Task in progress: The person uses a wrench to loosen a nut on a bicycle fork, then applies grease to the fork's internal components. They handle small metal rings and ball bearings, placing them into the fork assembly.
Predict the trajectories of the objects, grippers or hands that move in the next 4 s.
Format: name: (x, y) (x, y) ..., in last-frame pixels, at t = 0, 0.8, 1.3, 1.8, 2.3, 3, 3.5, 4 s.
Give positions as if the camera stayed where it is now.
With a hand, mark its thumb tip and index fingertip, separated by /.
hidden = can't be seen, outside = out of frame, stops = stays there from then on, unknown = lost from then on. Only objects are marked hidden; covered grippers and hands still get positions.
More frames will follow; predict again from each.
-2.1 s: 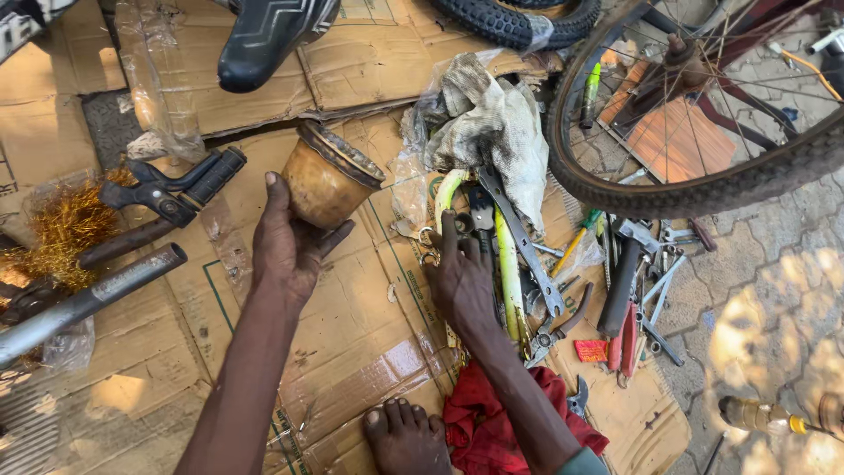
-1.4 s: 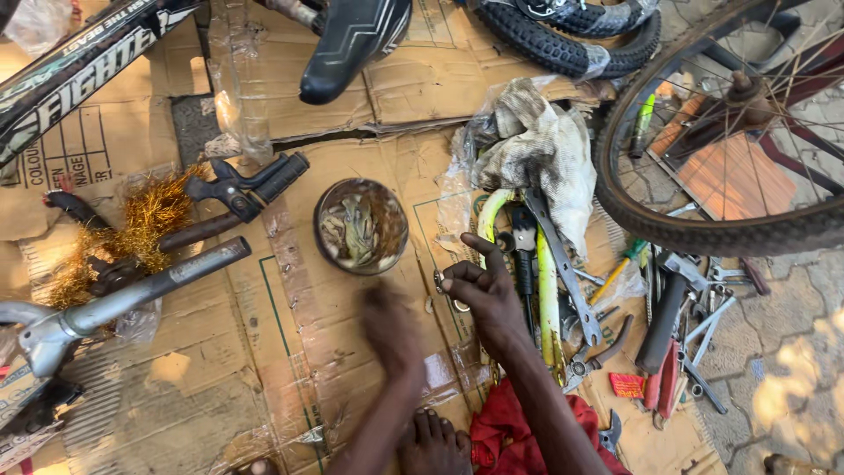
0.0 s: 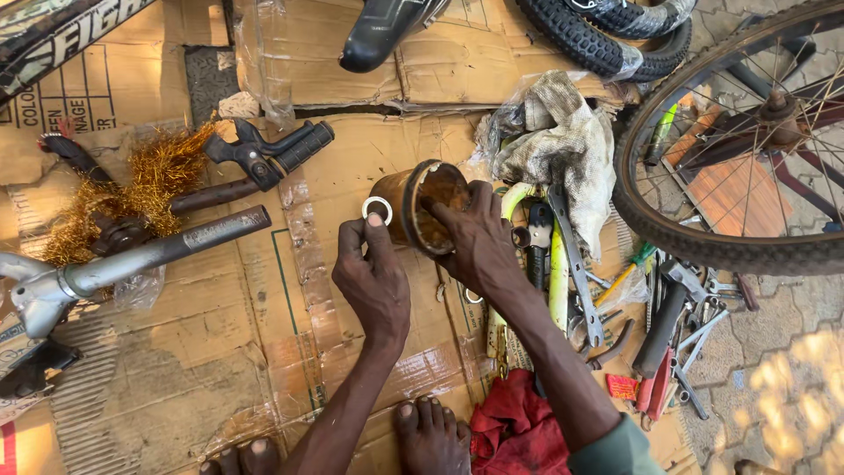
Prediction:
brown grease tub: (419, 207) (486, 212) stops
silver bearing ring: (377, 210) (361, 153) (493, 207) (494, 199) (495, 203) (480, 185) (487, 196) (484, 191)
left hand: (374, 219)/(381, 241) (374, 175)/(368, 169) (479, 190)/(489, 200) (485, 184)/(491, 196) (489, 195)/(494, 200) (467, 177)/(479, 181) (476, 184)/(484, 188) (473, 189)/(482, 189)
right hand: (431, 253)/(427, 205) (456, 245)/(462, 179) (622, 269)/(538, 189) (634, 278)/(585, 177) (501, 245)/(616, 155) (465, 289)/(578, 193) (454, 292)/(583, 209) (469, 275)/(589, 199)

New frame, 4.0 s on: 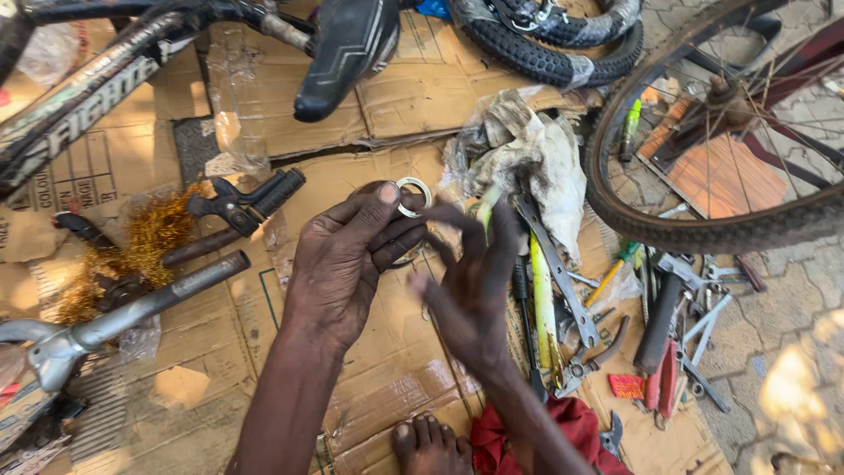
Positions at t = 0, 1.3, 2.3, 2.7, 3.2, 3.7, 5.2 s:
brown grease tub: (350, 206) (350, 206) (350, 206) (385, 154) stops
silver bearing ring: (413, 197) (412, 193) (424, 264) (428, 287) stops
silver bearing ring: hidden hidden hidden hidden hidden (456, 287) (432, 208)
left hand: (387, 194)/(402, 194) (383, 191)/(402, 189) (397, 307)/(373, 306) (379, 252)/(357, 208) (411, 270)/(406, 277) (409, 271)/(405, 276) (413, 207)/(425, 216)
right hand: (401, 274)/(486, 187) (421, 286)/(470, 184) (440, 277)/(477, 227) (449, 322)/(467, 256) (453, 309)/(453, 256) (455, 298)/(465, 248) (438, 306)/(507, 201)

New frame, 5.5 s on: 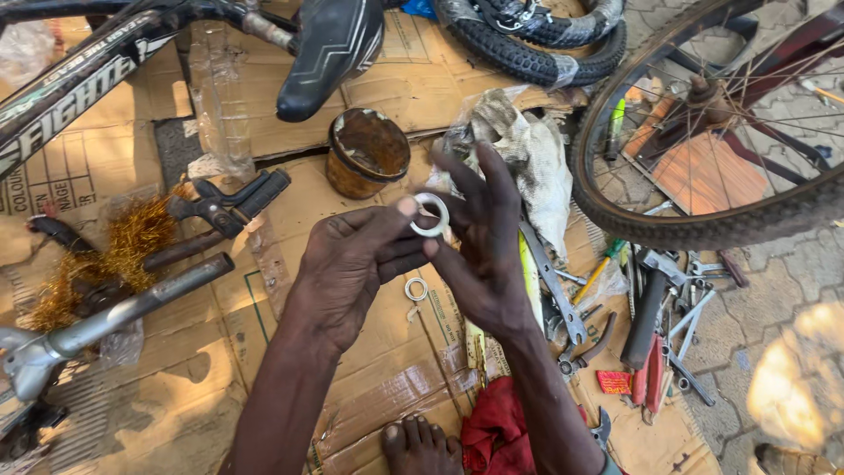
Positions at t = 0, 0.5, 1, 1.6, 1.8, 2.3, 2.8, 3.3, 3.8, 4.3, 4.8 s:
silver bearing ring: (427, 215) (418, 211) (426, 218) (419, 220) (413, 215) (419, 222) (415, 219) (419, 243) (421, 248) (435, 215) (428, 206)
left hand: (403, 212)/(419, 221) (395, 209)/(408, 217) (401, 217)/(413, 224) (395, 208)/(409, 222) (392, 210)/(405, 221) (394, 210)/(409, 223) (392, 210)/(402, 223) (406, 223)/(410, 244) (409, 229)/(411, 245) (404, 209)/(418, 212) (402, 210)/(412, 213)
right hand: (422, 255)/(485, 160) (412, 282)/(489, 186) (422, 251)/(479, 163) (412, 288)/(478, 186) (402, 299)/(478, 203) (398, 308)/(468, 219) (386, 329)/(465, 226) (417, 291)/(458, 196) (424, 289)/(455, 196) (447, 320)/(496, 202) (436, 300)/(482, 193)

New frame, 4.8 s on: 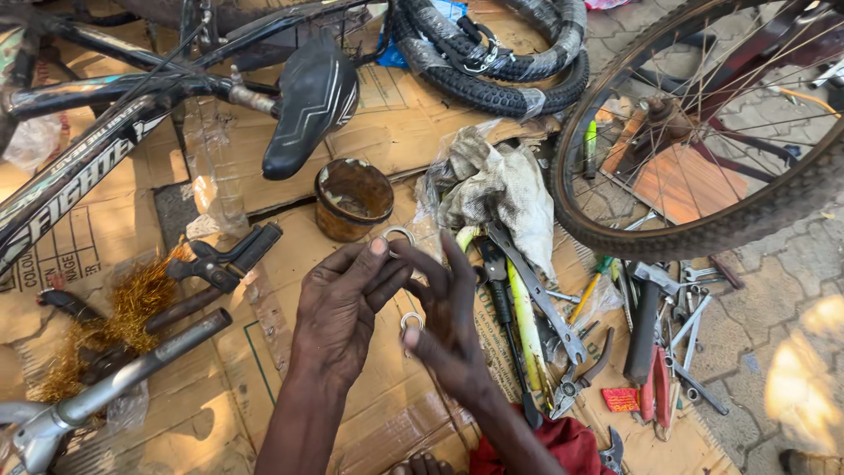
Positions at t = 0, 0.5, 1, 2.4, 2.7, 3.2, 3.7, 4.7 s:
brown grease tub: (353, 199) (353, 199) (353, 199) (418, 201) (404, 202) (410, 201) (428, 208) (363, 206)
silver bearing ring: (397, 241) (398, 248) (426, 294) stops
red cloth: (554, 449) (554, 449) (554, 449) (554, 449) (554, 449) (554, 449) (554, 449) (558, 471)
left hand: (374, 248)/(384, 249) (383, 254)/(389, 259) (386, 252)/(328, 237) (435, 254)/(388, 164) (426, 254)/(367, 163) (434, 252)/(369, 161) (452, 257)/(385, 170) (390, 274)/(371, 255)
right hand: (403, 327)/(443, 226) (388, 326)/(440, 247) (413, 302)/(427, 238) (432, 308)/(448, 228) (446, 291)/(464, 219) (493, 276)/(477, 212) (479, 288)/(493, 202) outside/(494, 450)

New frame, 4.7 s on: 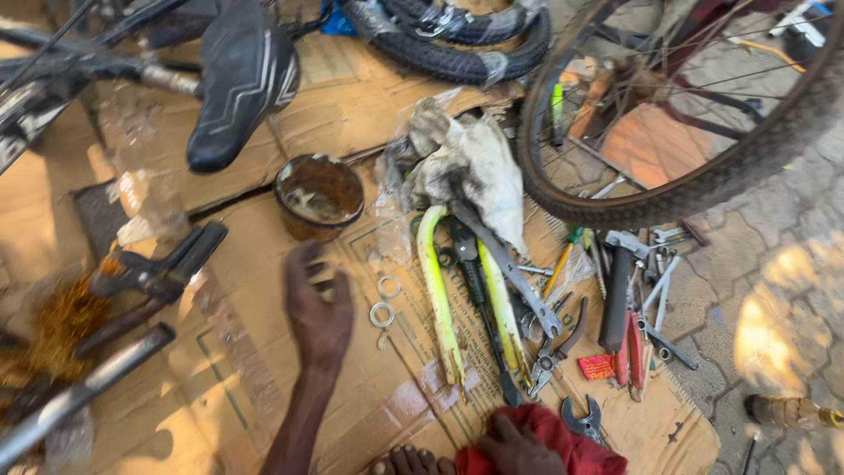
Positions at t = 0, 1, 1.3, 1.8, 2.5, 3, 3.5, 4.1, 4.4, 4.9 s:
red cloth: (541, 445) (329, 341) (335, 332) (254, 316) (228, 332) (232, 351) stops
neon yellow bicycle fork: (429, 257) (429, 257) (429, 257) (429, 257) (432, 259) (393, 260) stops
long flat wrench: (509, 270) (509, 270) (509, 270) (509, 270) (515, 239) (522, 239) (528, 231) (517, 239) stops
small blue and white packet: hidden hidden hidden hidden hidden (502, 245) (494, 248) (455, 262) (340, 282) (269, 287)
left hand: (346, 267)/(322, 248) (299, 270)/(331, 258) (307, 255)/(333, 268) (276, 283)/(228, 270) (306, 285)/(289, 268) (350, 297)/(338, 286) (361, 301)/(352, 292) (389, 293)/(374, 261) (318, 279)/(329, 276) (343, 284)/(325, 269)
right hand: (486, 455)/(476, 431) (356, 337)/(344, 294) (322, 356)/(314, 331) (403, 355)/(383, 328) (500, 278)/(516, 259) (515, 262)/(522, 246) (495, 261)/(499, 239) (464, 270)/(454, 253) (368, 299)/(361, 282) (361, 294)/(357, 268)

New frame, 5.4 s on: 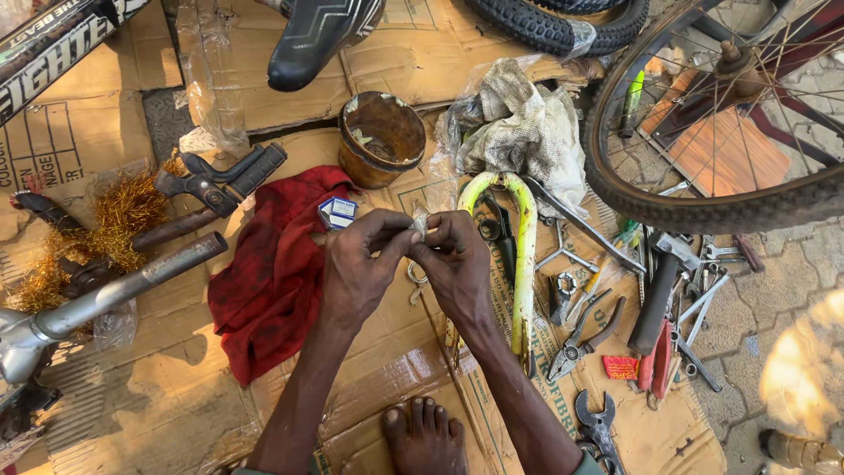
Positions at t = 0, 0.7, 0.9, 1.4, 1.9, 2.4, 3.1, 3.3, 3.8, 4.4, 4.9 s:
clear bag of ball bearings: (419, 226) (412, 239) (406, 245) (406, 249) (405, 245) (395, 237) (393, 236) (423, 252) (405, 248) (387, 256) (380, 251)
left hand: (413, 233)/(408, 223) (394, 226)/(387, 230) (393, 224)/(387, 224) (399, 234)/(399, 230) (403, 246)/(395, 243) (389, 226)/(393, 234) (374, 217)/(383, 222) (318, 201)/(325, 217) (428, 253)/(420, 231) (344, 203)/(386, 197) (303, 199)/(379, 189)
right hand: (408, 243)/(432, 245) (408, 246)/(416, 227) (419, 235)/(414, 223) (412, 241)/(410, 235) (412, 253)/(412, 245) (406, 243)/(408, 237) (404, 240)/(404, 239) (423, 236)/(424, 236) (404, 263)/(417, 211) (381, 266)/(384, 235) (380, 266)/(385, 233)

